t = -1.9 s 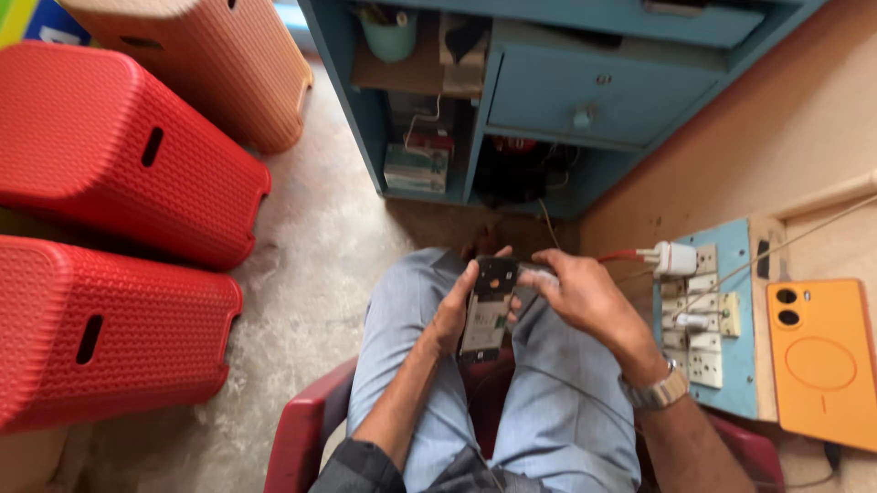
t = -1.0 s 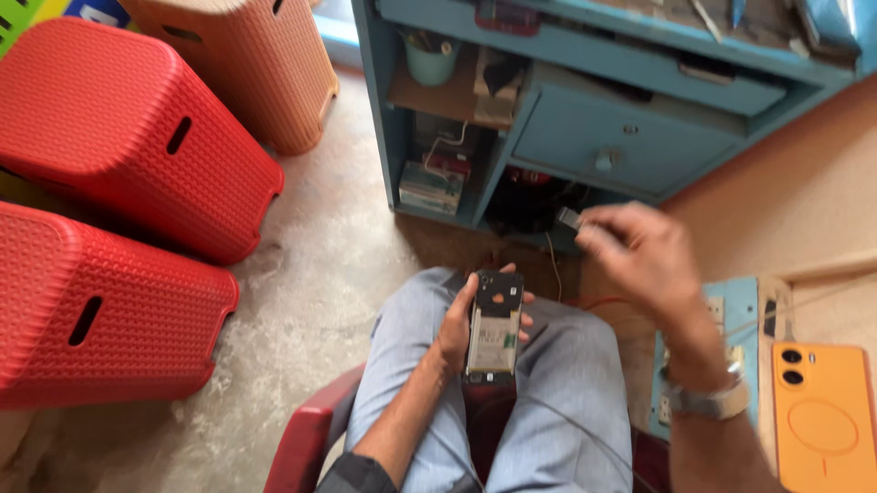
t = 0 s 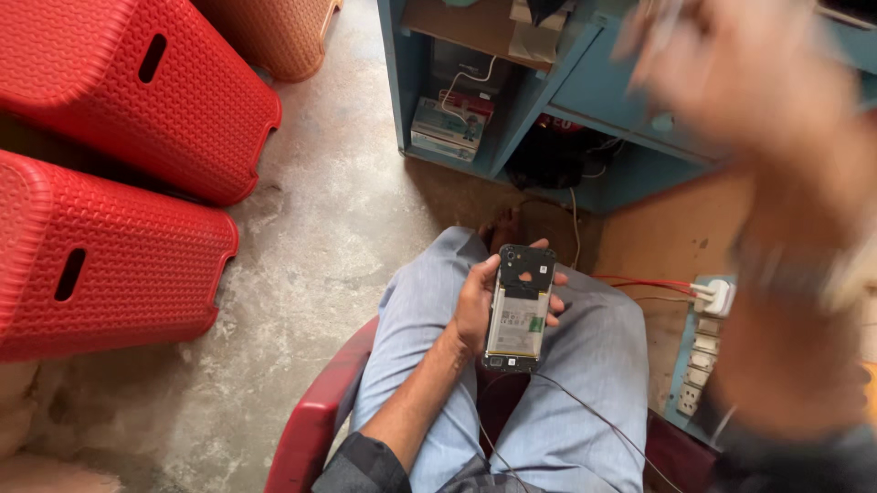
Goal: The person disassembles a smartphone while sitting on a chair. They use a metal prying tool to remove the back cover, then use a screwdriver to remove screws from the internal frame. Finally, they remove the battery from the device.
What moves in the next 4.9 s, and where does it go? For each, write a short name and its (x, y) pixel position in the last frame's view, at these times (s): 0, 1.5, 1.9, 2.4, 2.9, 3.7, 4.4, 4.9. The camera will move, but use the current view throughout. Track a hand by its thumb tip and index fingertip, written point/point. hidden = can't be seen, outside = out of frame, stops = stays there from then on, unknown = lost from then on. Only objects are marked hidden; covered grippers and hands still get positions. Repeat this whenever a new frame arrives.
small silver screwdriver: (663, 27) (553, 280) (553, 285) (555, 287) (553, 282) (553, 285) (565, 288) outside
left hand: (495, 257)/(544, 245) (507, 266)/(553, 269) (507, 268)/(545, 251) (508, 268)/(548, 290) (508, 268)/(550, 287) (509, 270)/(554, 290) (511, 273)/(547, 254) (509, 265)/(546, 249)
right hand: (634, 125)/(639, 103) (544, 275)/(549, 266) (541, 287)/(544, 268) (541, 292)/(545, 272) (546, 288)/(548, 264) (549, 283)/(548, 264) (549, 293)/(552, 274) outside

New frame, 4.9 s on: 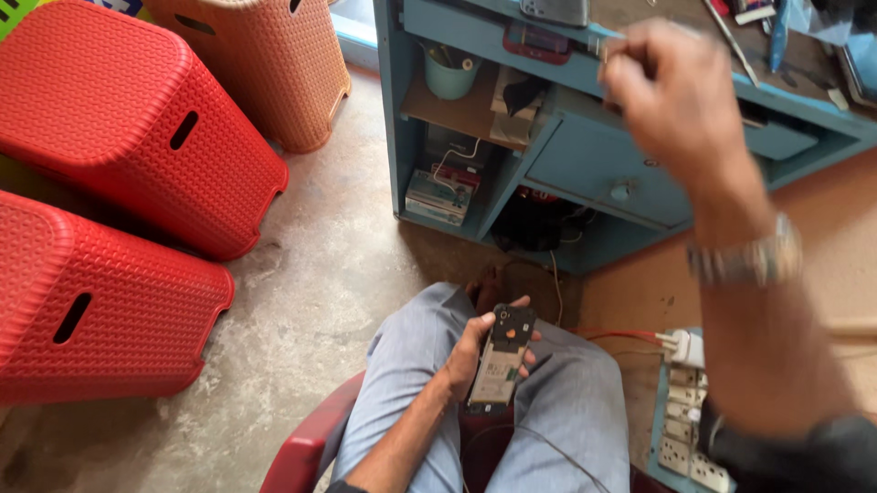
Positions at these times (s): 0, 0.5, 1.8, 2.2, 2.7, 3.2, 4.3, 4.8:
opened smartphone body: (502, 357) (497, 359) (491, 371) (492, 371) (494, 372) (502, 380) (504, 365) (498, 372)
silver phone battery with yellow edge: (496, 375) (493, 374) (487, 386) (489, 385) (491, 386) (497, 395) (499, 379) (493, 385)
black motherboard cover: (513, 326) (509, 325) (505, 336) (504, 334) (530, 324) (665, 271) hidden hidden
left hand: (489, 313)/(524, 300) (486, 312)/(521, 302) (485, 319)/(522, 312) (490, 318)/(524, 316) (490, 319)/(530, 338) (493, 323)/(539, 321) (499, 325)/(537, 310) (490, 330)/(529, 318)
right hand: (616, 66)/(610, 64) outside (513, 371)/(523, 331) (517, 354)/(519, 322) (543, 341)/(544, 299) (679, 274)/(671, 247) (727, 112)/(715, 120) (540, 365)/(539, 355)

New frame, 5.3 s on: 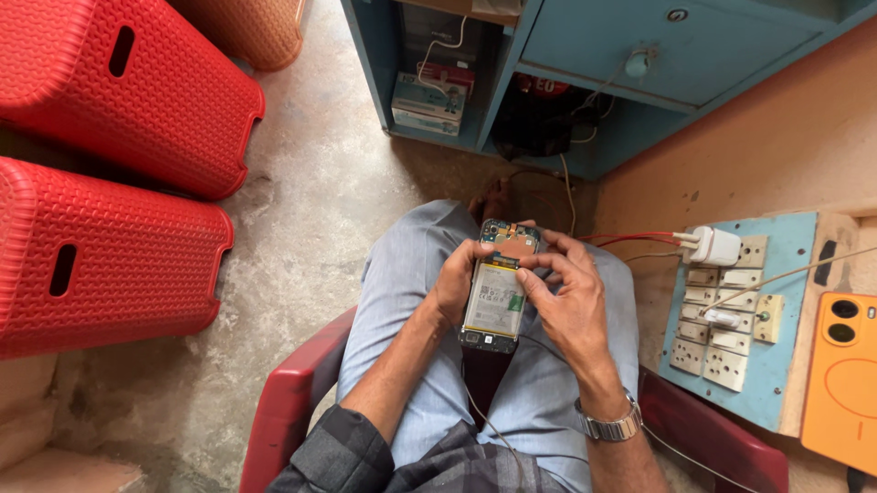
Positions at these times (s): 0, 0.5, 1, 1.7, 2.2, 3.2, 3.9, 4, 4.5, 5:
opened smartphone body: (499, 285) (501, 286) (501, 292) (504, 288) (497, 278) (494, 274) (493, 279) (497, 274) (516, 286) (508, 308)
silver phone battery with yellow edge: (495, 300) (497, 301) (497, 306) (499, 303) (496, 291) (494, 288) (493, 294) (498, 293) (532, 292) (524, 305)
left hand: (486, 246)/(527, 233) (494, 251)/(531, 230) (497, 254)/(535, 235) (495, 250)/(532, 230) (483, 242)/(517, 216) (478, 241)/(509, 209) (502, 263)/(518, 241) (507, 264)/(514, 240) (482, 261)/(483, 210) (507, 281)/(515, 271)
right hand: (523, 275)/(525, 262) (524, 275)/(527, 264) (525, 282)/(528, 273) (526, 278)/(534, 270) (507, 293)/(525, 291) (514, 287)/(524, 288) (529, 288)/(533, 295) (532, 283)/(536, 288) (554, 272)/(548, 261) (538, 280)/(532, 259)

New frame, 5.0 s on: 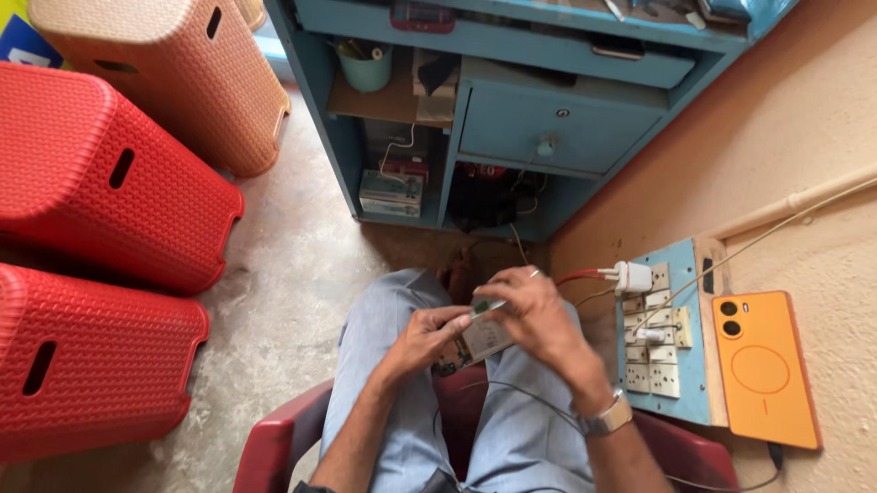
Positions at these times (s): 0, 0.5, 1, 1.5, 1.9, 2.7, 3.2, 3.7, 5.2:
opened smartphone body: (470, 342) (470, 343) (468, 339) (486, 288) (482, 319) (463, 346) (470, 364) (462, 374) (448, 337)
silver phone battery with yellow edge: (482, 338) (477, 339) (472, 336) (490, 282) (481, 301) (461, 328) (469, 341) (507, 346) (523, 312)
left hand: (467, 319)/(475, 312) (466, 318)/(473, 310) (463, 310)/(465, 310) (463, 300)/(461, 295) (446, 306)/(472, 297) (445, 344)/(480, 304) (459, 353)/(490, 325) (431, 338)/(477, 333) (440, 322)/(461, 288)
right hand: (489, 313)/(482, 296) (483, 315)/(482, 307) (488, 315)/(480, 306) (476, 296)/(478, 299) (470, 313)/(480, 319) (455, 357)/(474, 360) (459, 370)/(470, 380) (533, 323)/(548, 348) (533, 333)/(505, 293)

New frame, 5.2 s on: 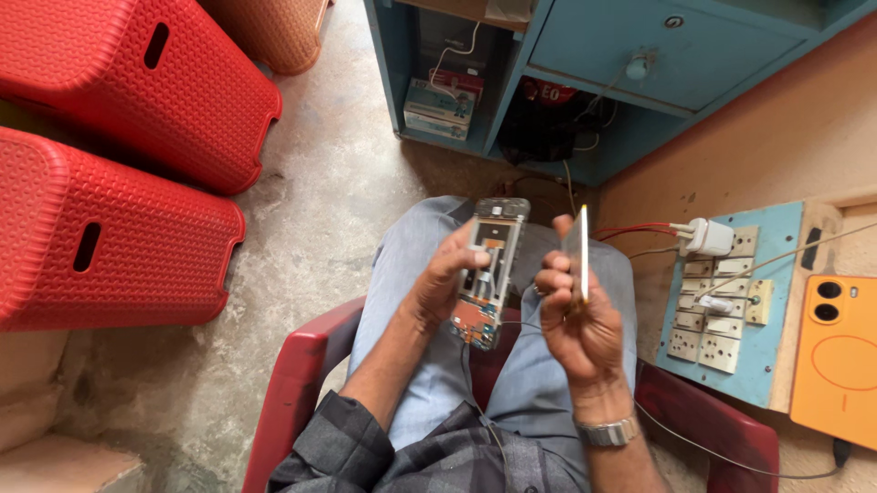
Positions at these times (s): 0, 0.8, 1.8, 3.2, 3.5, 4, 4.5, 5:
opened smartphone body: (489, 273) (468, 254) (519, 178) outside hidden hidden hidden hidden
silver phone battery with yellow edge: (580, 256) hidden (671, 328) (622, 324) (639, 275) (560, 291) (532, 302) (530, 303)
left hand: (484, 255)/(510, 221) (465, 242)/(473, 210) (508, 182)/(508, 118) outside (658, 83)/(611, 117) (544, 277)/(544, 272) (528, 296)/(528, 298) (523, 296)/(527, 292)
right hand: (587, 280)/(561, 232) outside (664, 325)/(649, 286) (607, 288)/(605, 262) (633, 283)/(644, 252) (578, 347)/(598, 288) (562, 297)/(545, 290) (556, 293)/(537, 288)

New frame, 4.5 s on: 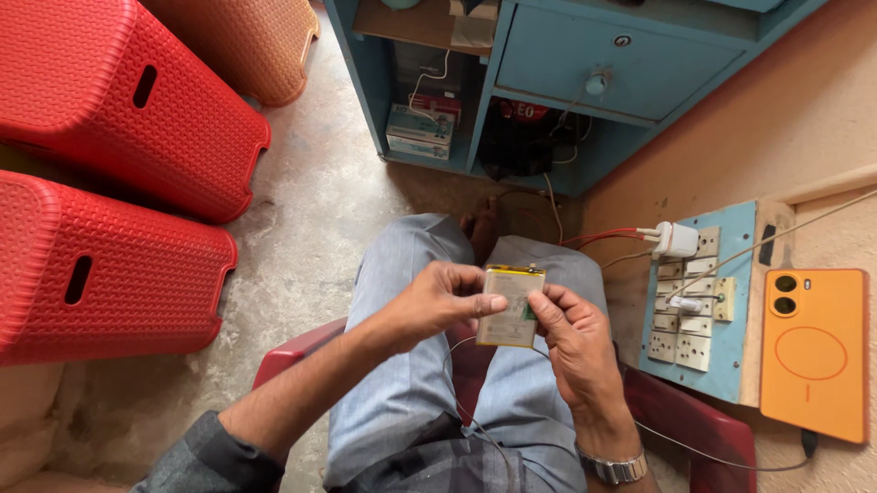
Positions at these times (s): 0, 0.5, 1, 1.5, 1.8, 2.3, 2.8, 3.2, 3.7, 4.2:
silver phone battery with yellow edge: (510, 307) (508, 309) (499, 299) (502, 302) (450, 246) (425, 266) (428, 254) (431, 242) (452, 260) (481, 315)
rectangular battery tester board: hidden hidden hidden hidden outside outside outside outside (507, 176) (480, 243)
left hand: (503, 300)/(505, 304) (499, 301)/(505, 297) (493, 292)/(496, 289) (493, 292)/(499, 289) (439, 228)/(455, 233) (415, 260)/(417, 260) unknown
right hand: (539, 301)/(523, 295) (533, 298)/(516, 294) (511, 311)/(511, 285) (525, 300)/(512, 295) (693, 90)/(678, 89) outside outside outside (499, 263)/(507, 240) (499, 332)/(500, 323)

